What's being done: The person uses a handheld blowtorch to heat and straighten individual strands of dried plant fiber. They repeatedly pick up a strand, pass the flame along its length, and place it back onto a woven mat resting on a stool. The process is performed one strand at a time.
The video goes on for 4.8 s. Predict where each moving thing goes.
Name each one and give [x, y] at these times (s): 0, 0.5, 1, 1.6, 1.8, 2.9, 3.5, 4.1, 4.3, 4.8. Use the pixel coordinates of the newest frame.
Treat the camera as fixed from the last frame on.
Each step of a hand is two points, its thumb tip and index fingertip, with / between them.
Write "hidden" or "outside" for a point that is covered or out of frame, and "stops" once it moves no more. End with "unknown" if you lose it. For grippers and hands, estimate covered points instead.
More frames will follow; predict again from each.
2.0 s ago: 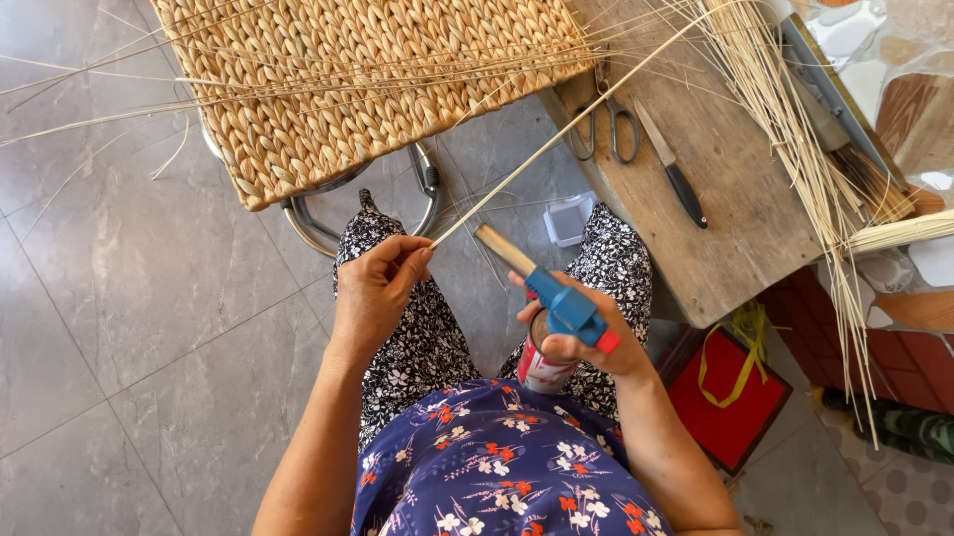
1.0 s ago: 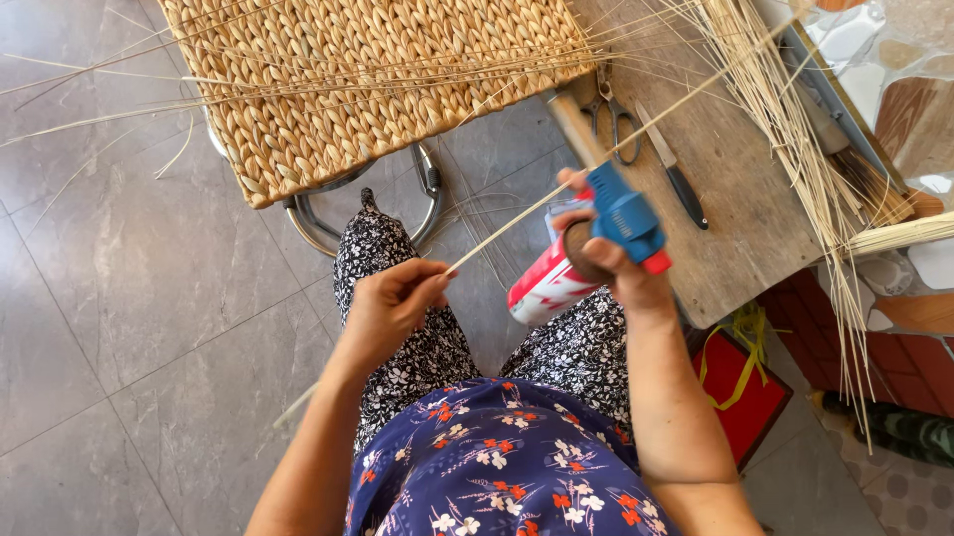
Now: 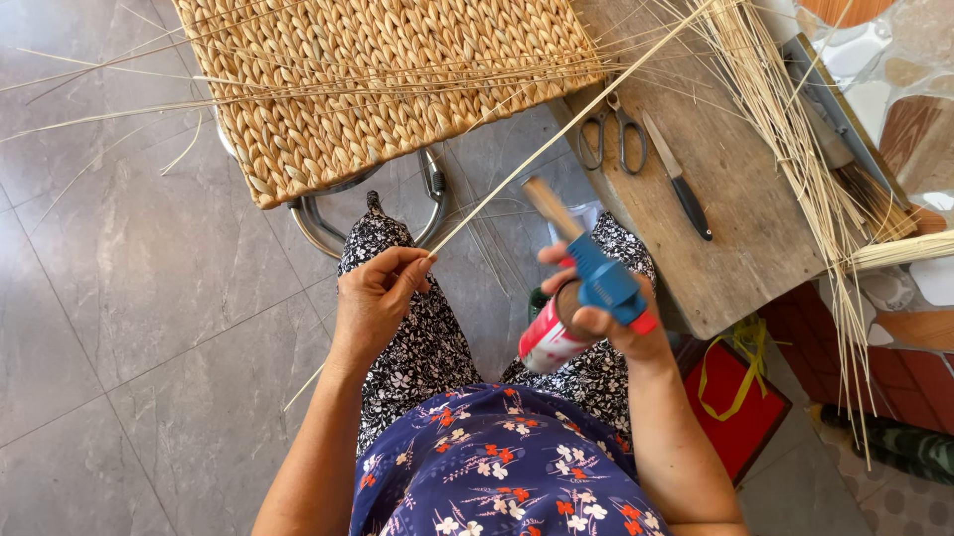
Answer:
blue blowtorch with red and white gas canister: [581, 299] [552, 274] [576, 301] [594, 300] [553, 312] [554, 317] [520, 297] [441, 338] [442, 322] [441, 317]
long dried fiber strand: [517, 171] [564, 185] [525, 168] [527, 164] [550, 174] [499, 166] [631, 138] [432, 228] [424, 235] hidden
left hand: [427, 261]/[432, 258] [466, 275]/[472, 267] [431, 260]/[436, 259] [434, 260]/[439, 256] [456, 260]/[462, 256] [430, 252]/[436, 251] [443, 330]/[448, 333] [470, 189]/[426, 97] [511, 141]/[475, 69] [498, 36]/[502, 35]
right hand: [579, 319]/[561, 255] [549, 291]/[535, 215] [573, 333]/[554, 257] [591, 323]/[576, 250] [543, 335]/[532, 258] [551, 344]/[534, 273] [500, 334]/[495, 260] [425, 379]/[409, 310] [420, 363]/[405, 296] [420, 350]/[404, 280]

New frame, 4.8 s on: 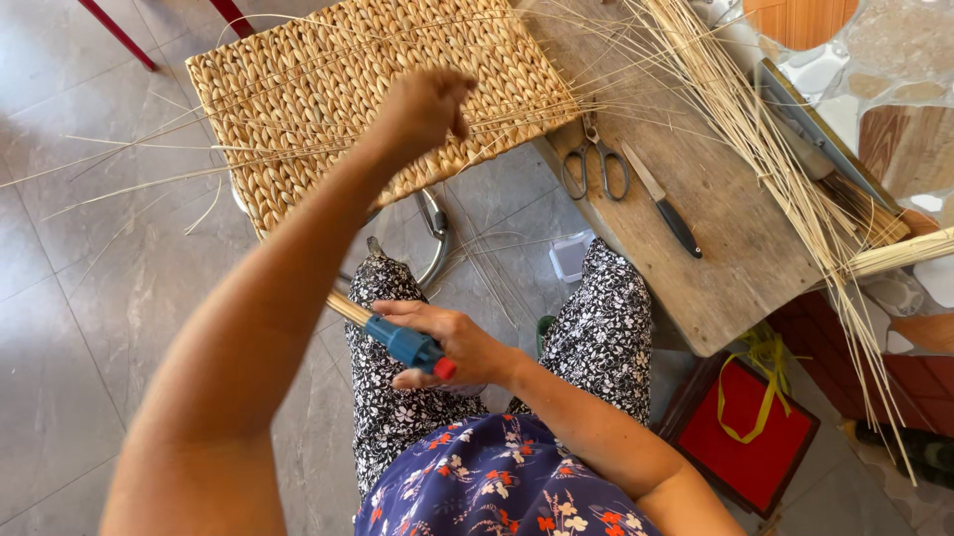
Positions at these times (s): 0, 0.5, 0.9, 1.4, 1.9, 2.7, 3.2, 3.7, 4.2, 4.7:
blue blowtorch with red and white gas canister: [416, 354] [575, 293] [594, 294] [583, 283] [580, 286] [588, 285] [593, 289] [588, 305] [543, 309] [597, 321]
long dried fiber strand: hidden hidden hidden hidden [393, 137] [399, 101] [341, 256] [381, 340] [459, 349] [419, 298]
left hand: [460, 96]/[467, 93] [187, 6]/[187, 6] [194, 114]/[205, 104] [439, 164]/[437, 156] [447, 132]/[439, 129] [406, 97]/[404, 100] [326, 259]/[330, 255] [361, 366]/[374, 352] [421, 381]/[433, 369] [406, 314]/[413, 303]
right hand: [396, 388]/[380, 321] [564, 287]/[570, 245] [592, 284]/[597, 249] [576, 277]/[585, 242] [574, 279]/[579, 244] [582, 277]/[583, 241] [585, 281]/[590, 245] [587, 303]/[580, 256] [534, 316]/[529, 268] [598, 331]/[587, 265]

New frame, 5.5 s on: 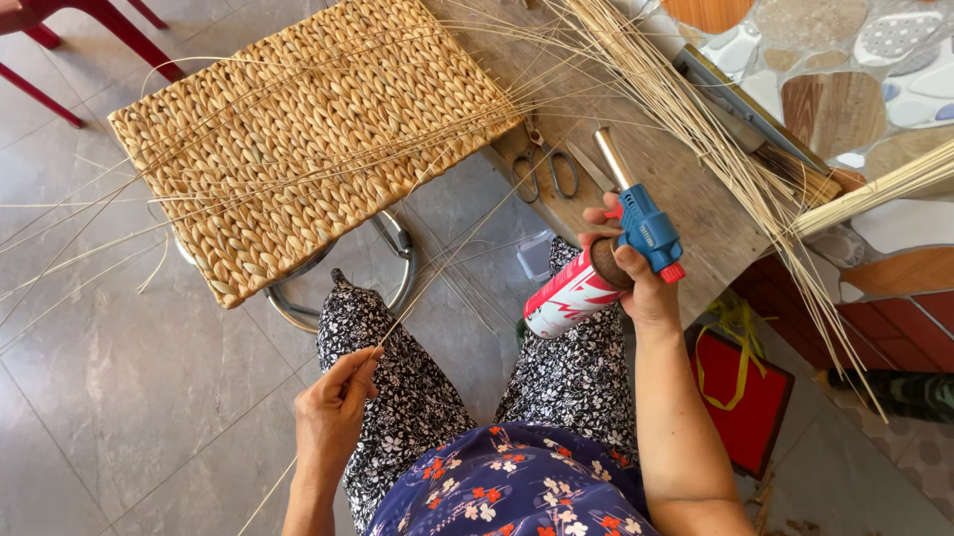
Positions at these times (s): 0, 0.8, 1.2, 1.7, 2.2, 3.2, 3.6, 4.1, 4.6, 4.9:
blue blowtorch with red and white gas canister: [617, 256] [613, 268] [545, 345] [533, 368] [515, 329] [558, 345] [562, 337] [542, 312] [578, 346] [568, 357]
long dried fiber strand: [402, 317] [399, 320] [384, 328] [406, 303] [456, 307] [405, 323] [415, 319] [466, 313] [424, 314] [432, 307]
left hand: [371, 364]/[375, 349] [372, 362]/[376, 347] [381, 340]/[386, 328] [406, 313]/[408, 305] [457, 313]/[458, 304] [399, 333]/[400, 328] [410, 332]/[414, 326] [451, 332]/[451, 324] [400, 341]/[405, 335] [403, 338]/[408, 332]
right hand: [622, 256]/[609, 205] [616, 269]/[599, 216] [545, 363]/[518, 307] [533, 390]/[505, 334] [510, 343]/[496, 282] [555, 360]/[530, 304] [559, 350]/[537, 294] [538, 319]/[521, 265] [573, 358]/[547, 305] [558, 365]/[536, 322]

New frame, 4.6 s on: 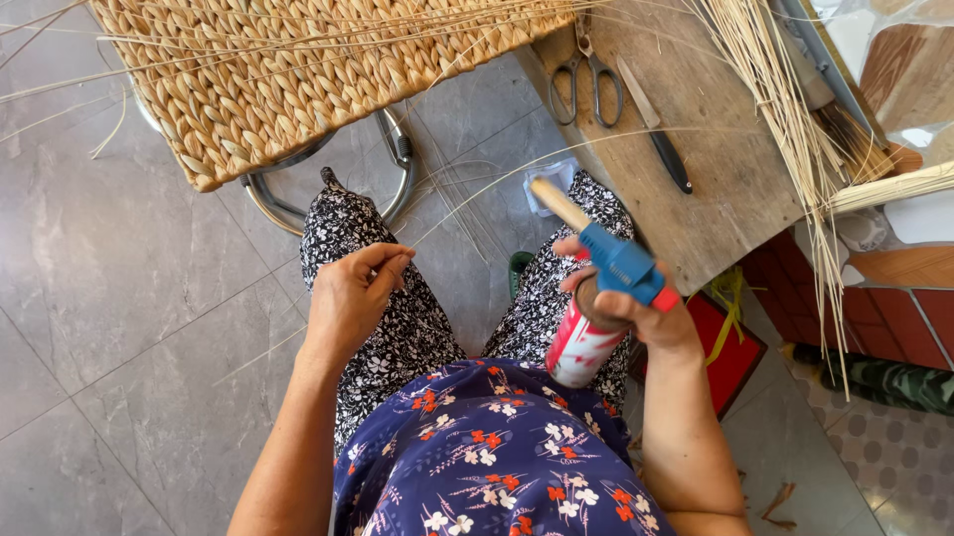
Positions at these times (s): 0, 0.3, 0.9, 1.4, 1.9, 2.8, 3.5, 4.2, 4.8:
blue blowtorch with red and white gas canister: [605, 292] [589, 300] [592, 287] [540, 265] [591, 223] [578, 229] [498, 268] [599, 255] [625, 239]
long dried fiber strand: [432, 231] [442, 224] [455, 212] [509, 185] [546, 181] [491, 103] [562, 158] hidden hidden
left hand: [403, 257]/[408, 251] [407, 253]/[411, 247] [410, 252]/[416, 247] [469, 254]/[477, 248] [393, 270]/[400, 264] [384, 261]/[392, 255] [404, 304]/[411, 280] outside [76, 12]/[83, 16]
right hand: [600, 304]/[575, 241] [579, 308]/[558, 258] [587, 290]/[567, 241] [535, 276]/[516, 214] [590, 222]/[578, 160] [578, 220]/[563, 174] [485, 280]/[468, 216] [606, 257]/[583, 202] [637, 232]/[620, 191]

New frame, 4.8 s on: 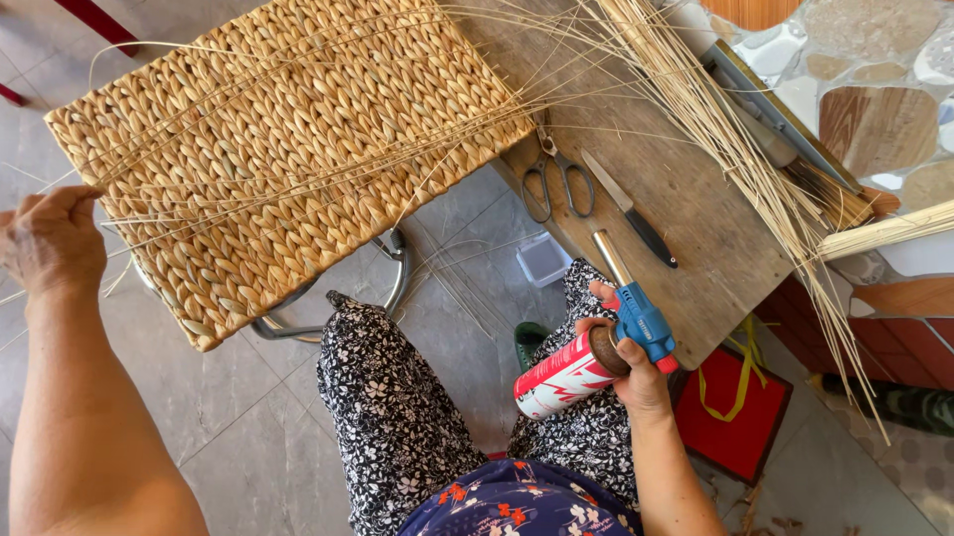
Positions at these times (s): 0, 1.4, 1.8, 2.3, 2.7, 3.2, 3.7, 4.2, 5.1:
blue blowtorch with red and white gas canister: [616, 342] [645, 334] [646, 338] [644, 338] [642, 336] [639, 333] [640, 334] [649, 343] [643, 391]
long dried fiber strand: hidden [381, 140] [374, 137] [389, 126] [417, 123] [450, 136] [425, 101] [424, 188] [422, 359]
left hand: [90, 203]/[97, 204] [373, 141]/[374, 142] [373, 138]/[373, 135] [381, 130]/[384, 128] [420, 120]/[419, 117] [455, 136]/[458, 135] [425, 103]/[421, 101] [530, 237]/[535, 232] [409, 377]/[417, 358]
right hand: [624, 343]/[604, 289] [650, 334]/[639, 276] [652, 338]/[639, 276] [648, 338]/[637, 276] [647, 336]/[636, 276] [644, 338]/[632, 277] [645, 337]/[632, 278] [660, 351]/[643, 284] [656, 407]/[624, 327]

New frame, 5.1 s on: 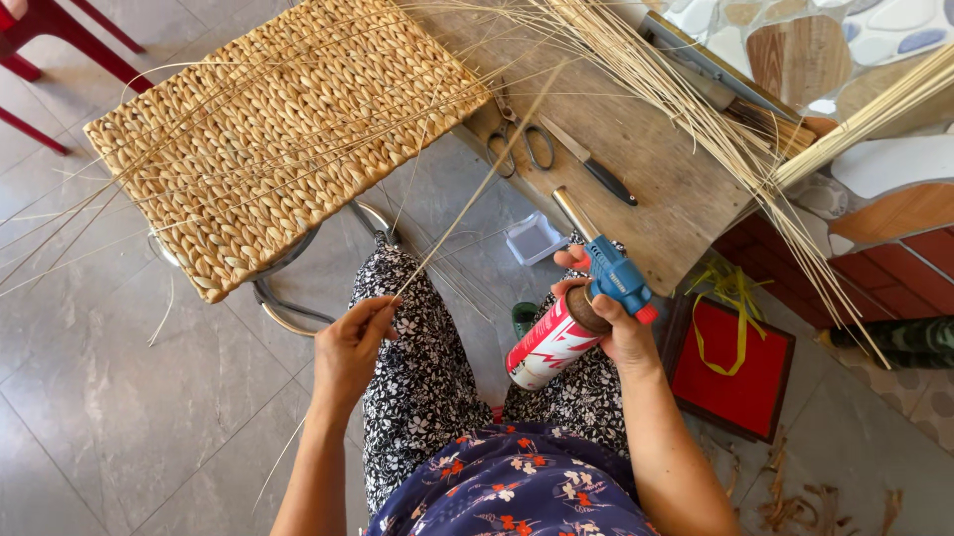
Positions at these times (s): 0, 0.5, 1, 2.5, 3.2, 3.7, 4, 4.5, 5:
blue blowtorch with red and white gas canister: [593, 301] [585, 305] [588, 292] [540, 295] [553, 339] [562, 309] [529, 303] [544, 331] [570, 296]
long dried fiber strand: [400, 296] [397, 312] [396, 319] [468, 301] [410, 293] [435, 299] [457, 304] [401, 299] [410, 300]
left hand: [388, 311]/[396, 297] [379, 334]/[387, 320] [381, 340]/[388, 327] [458, 321]/[465, 308] [400, 307]/[404, 298] [425, 312]/[431, 304] [447, 321]/[452, 308] [389, 314]/[395, 306] [400, 312]/[408, 305]
right hand: [599, 304]/[576, 254] [591, 313]/[561, 260] [594, 291]/[564, 243] [537, 303]/[518, 249] [552, 347]/[525, 302] [564, 311]/[543, 257] [527, 305]/[507, 253] [544, 345]/[514, 293] [571, 291]/[555, 248]

